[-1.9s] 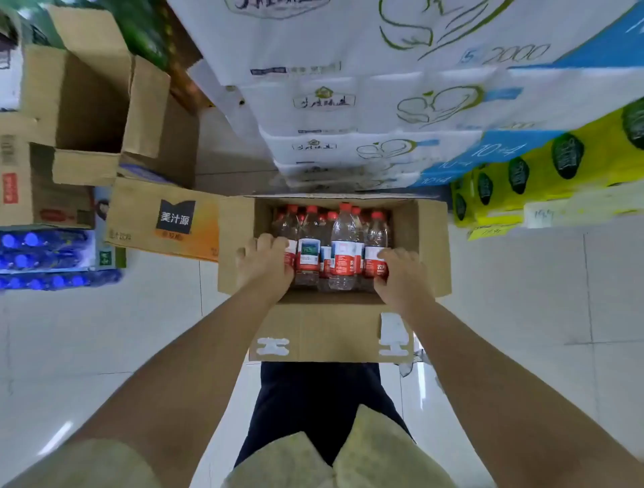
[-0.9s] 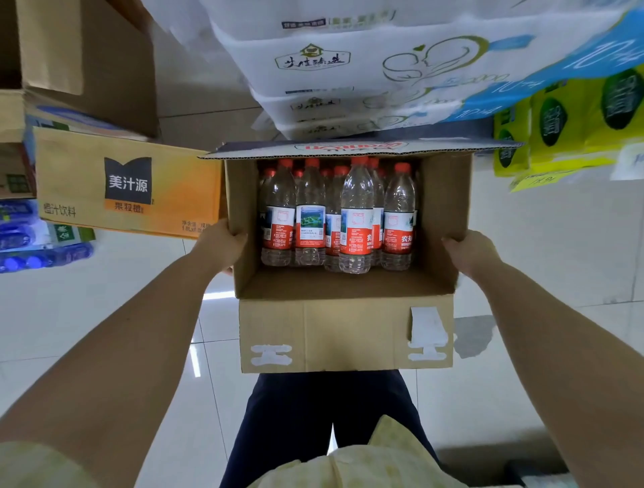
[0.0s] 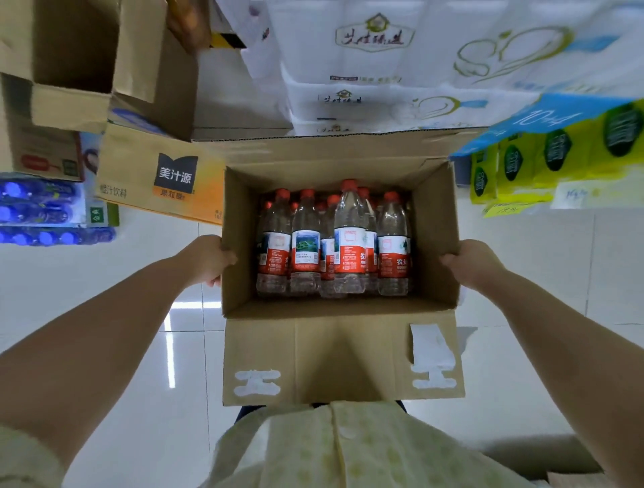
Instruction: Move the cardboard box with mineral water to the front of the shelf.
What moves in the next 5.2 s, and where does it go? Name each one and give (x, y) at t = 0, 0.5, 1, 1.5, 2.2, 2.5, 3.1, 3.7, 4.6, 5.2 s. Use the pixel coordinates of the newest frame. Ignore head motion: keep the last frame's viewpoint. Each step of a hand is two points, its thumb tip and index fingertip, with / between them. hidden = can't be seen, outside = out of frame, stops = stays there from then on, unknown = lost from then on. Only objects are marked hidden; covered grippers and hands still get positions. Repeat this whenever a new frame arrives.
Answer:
open cardboard box: (341, 257) (275, 301) (140, 367) outside outside outside outside outside outside outside
small red-capped water bottle: (349, 238) (279, 271) (136, 344) outside outside outside outside outside outside outside
small red-capped water bottle: (306, 242) (224, 303) (95, 404) outside outside outside outside outside outside outside
left hand: (234, 255)/(231, 263) (137, 352)/(130, 359) (29, 484)/(31, 482) outside outside outside outside outside outside outside
right hand: (445, 257)/(448, 265) (401, 248)/(410, 256) (239, 258)/(250, 262) outside outside outside outside outside outside outside

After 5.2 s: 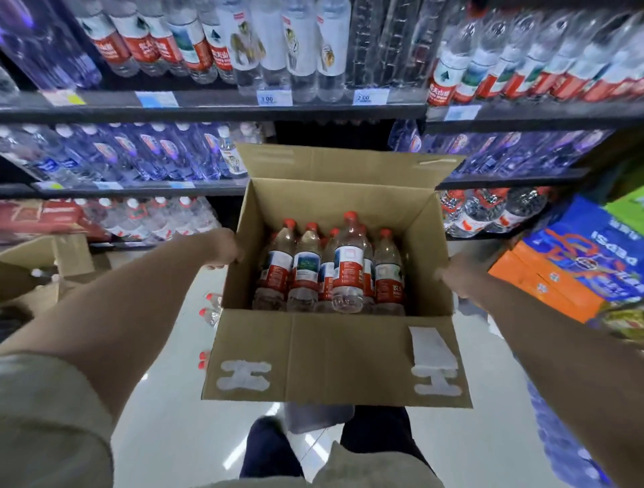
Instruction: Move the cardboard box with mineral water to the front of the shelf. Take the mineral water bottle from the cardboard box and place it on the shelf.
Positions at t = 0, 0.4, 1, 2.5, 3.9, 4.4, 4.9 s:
open cardboard box: (340, 266) (351, 222) (313, 242) (313, 263) (317, 293) (313, 287) (313, 287)
small red-capped water bottle: (348, 263) (349, 249) (319, 257) (320, 272) (323, 293) (327, 274) (323, 204)
small red-capped water bottle: (306, 268) (315, 260) (299, 265) (302, 277) (304, 295) (304, 295) hidden
left hand: (237, 257)/(232, 263) (262, 267)/(256, 271) (262, 274)/(257, 277) (268, 288)/(264, 295) (274, 297)/(267, 302) (328, 300)/(322, 281) (334, 234)/(325, 222)
right hand: (441, 275)/(448, 280) (410, 269)/(415, 276) (366, 273)/(371, 278) (362, 283)/(367, 287) (316, 300)/(329, 293) (328, 284)/(326, 271) (321, 218)/(321, 201)

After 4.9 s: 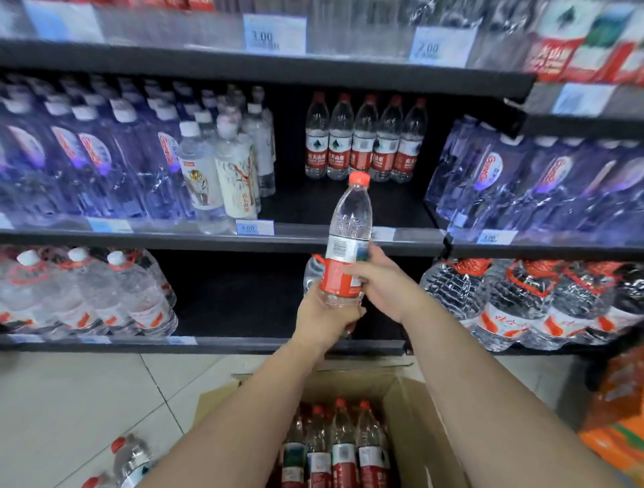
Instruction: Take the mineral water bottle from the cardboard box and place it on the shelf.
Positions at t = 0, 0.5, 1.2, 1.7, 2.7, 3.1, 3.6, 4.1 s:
open cardboard box: (327, 433) (327, 433) (327, 433) (327, 433) (327, 433) (327, 433) (354, 463) (333, 463)
small red-capped water bottle: (348, 241) (358, 185) (347, 152) (323, 151) (320, 139) stops
left hand: (364, 311)/(346, 288) (330, 240)/(328, 226) (354, 208)/(334, 184) (326, 200)/(314, 176) (319, 193)/(320, 180) (319, 270)/(321, 257) (306, 433)/(296, 419) (296, 473)/(277, 443)
right hand: (342, 274)/(341, 247) (321, 234)/(343, 214) (326, 184)/(347, 174) (312, 184)/(327, 159) (334, 186)/(336, 174) (348, 287)/(349, 276) (347, 400)/(343, 402) (329, 468)/(330, 439)

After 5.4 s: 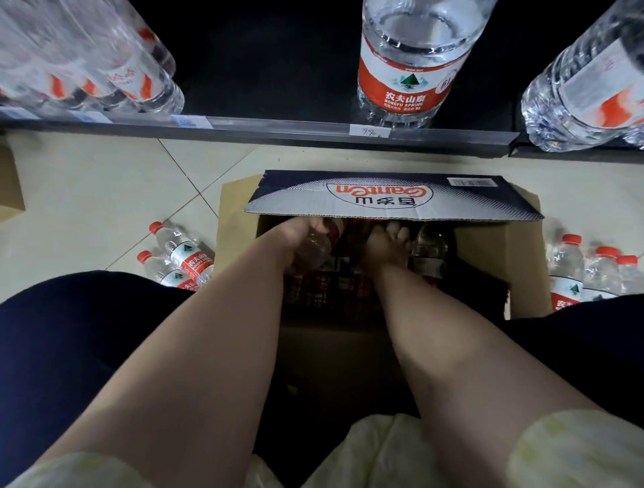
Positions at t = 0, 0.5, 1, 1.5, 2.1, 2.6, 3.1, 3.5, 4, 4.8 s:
small red-capped water bottle: (315, 248) (323, 260) (347, 299) (335, 213) outside hidden hidden hidden hidden hidden
small red-capped water bottle: (378, 252) (379, 260) (410, 277) (507, 177) outside hidden hidden hidden hidden hidden
left hand: (328, 233)/(329, 243) (332, 261)/(331, 267) (365, 311)/(361, 317) (359, 268)/(363, 266) (489, 117)/(417, 39) outside unknown
right hand: (366, 245)/(377, 232) (360, 242)/(392, 229) (398, 275)/(431, 218) (495, 154)/(588, 52) unknown

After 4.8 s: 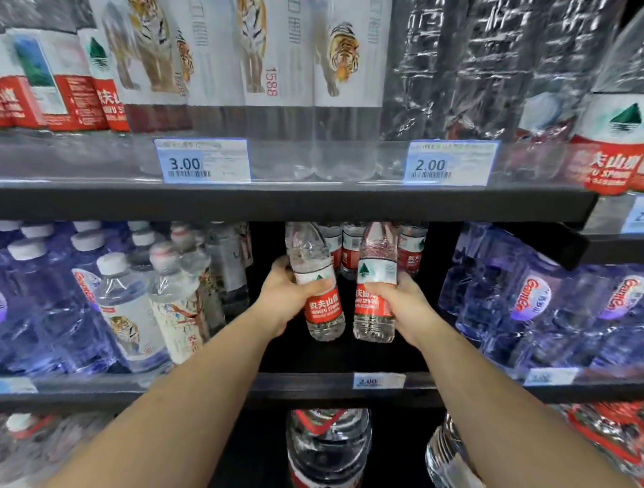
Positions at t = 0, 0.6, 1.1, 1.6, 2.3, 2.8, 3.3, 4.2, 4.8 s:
small red-capped water bottle: (316, 278) (325, 278) (326, 259) (326, 253) (338, 258) stops
small red-capped water bottle: (376, 280) (361, 283) (358, 260) (356, 253) (364, 251) stops
left hand: (331, 284)/(305, 261) (336, 312)/(311, 284) (334, 284)/(314, 274) (322, 283)/(314, 278) outside outside outside outside outside
right hand: (362, 289)/(371, 272) (343, 311)/(373, 277) (343, 277)/(366, 262) (347, 276)/(364, 264) outside outside outside outside outside

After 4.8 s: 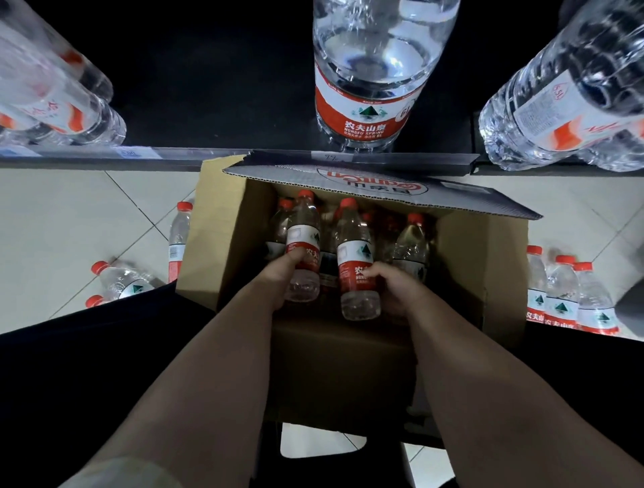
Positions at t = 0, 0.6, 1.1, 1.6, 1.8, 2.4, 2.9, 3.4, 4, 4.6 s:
small red-capped water bottle: (303, 247) (325, 274) (347, 241) hidden hidden hidden outside outside outside hidden
small red-capped water bottle: (355, 260) (389, 287) outside hidden hidden hidden hidden outside outside hidden
left hand: (315, 256)/(314, 259) (337, 269)/(347, 262) (443, 245)/(383, 173) unknown
right hand: (356, 276)/(352, 272) (363, 270)/(365, 267) (524, 242)/(532, 177) unknown

